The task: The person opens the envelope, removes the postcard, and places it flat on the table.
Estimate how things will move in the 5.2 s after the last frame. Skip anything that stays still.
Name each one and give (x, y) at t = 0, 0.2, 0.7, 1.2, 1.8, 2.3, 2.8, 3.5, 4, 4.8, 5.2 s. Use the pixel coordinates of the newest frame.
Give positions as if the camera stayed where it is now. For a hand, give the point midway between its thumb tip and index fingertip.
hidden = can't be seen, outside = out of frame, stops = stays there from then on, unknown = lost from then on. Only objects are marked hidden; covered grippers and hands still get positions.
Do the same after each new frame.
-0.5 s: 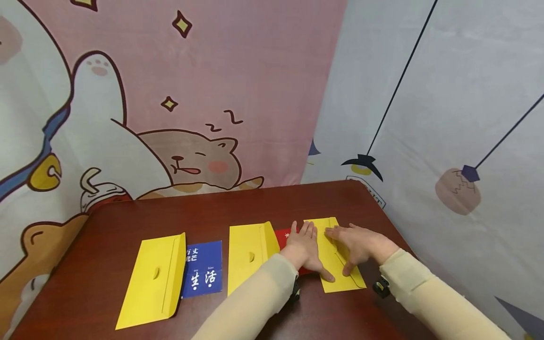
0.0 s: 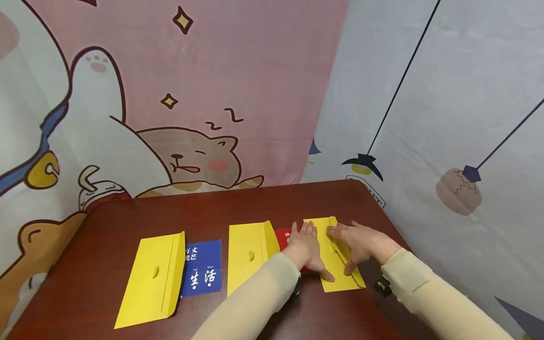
left hand: (331, 253) (331, 254) (331, 254) (332, 254) (342, 243) (350, 236) (351, 237) (350, 233) stops
right hand: (342, 253) (344, 251) (354, 248) (362, 251) (361, 252) unknown

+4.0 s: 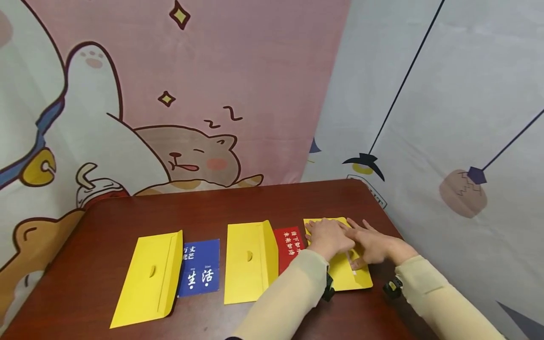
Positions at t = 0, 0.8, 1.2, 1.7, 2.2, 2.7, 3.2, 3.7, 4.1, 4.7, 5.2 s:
white postcard: (351, 257) (343, 258) (345, 258) (348, 256) (347, 251) (350, 251) (351, 249) (359, 247) (372, 245) (380, 246) (371, 251)
left hand: (352, 233) (353, 233) (350, 233) (348, 233) (347, 237) (346, 237) (347, 240) (347, 239) (346, 242) stops
right hand: (349, 249) (349, 250) (349, 250) (355, 252) (360, 236) (363, 238) (367, 240) (380, 238) (393, 235) (401, 237) (395, 242)

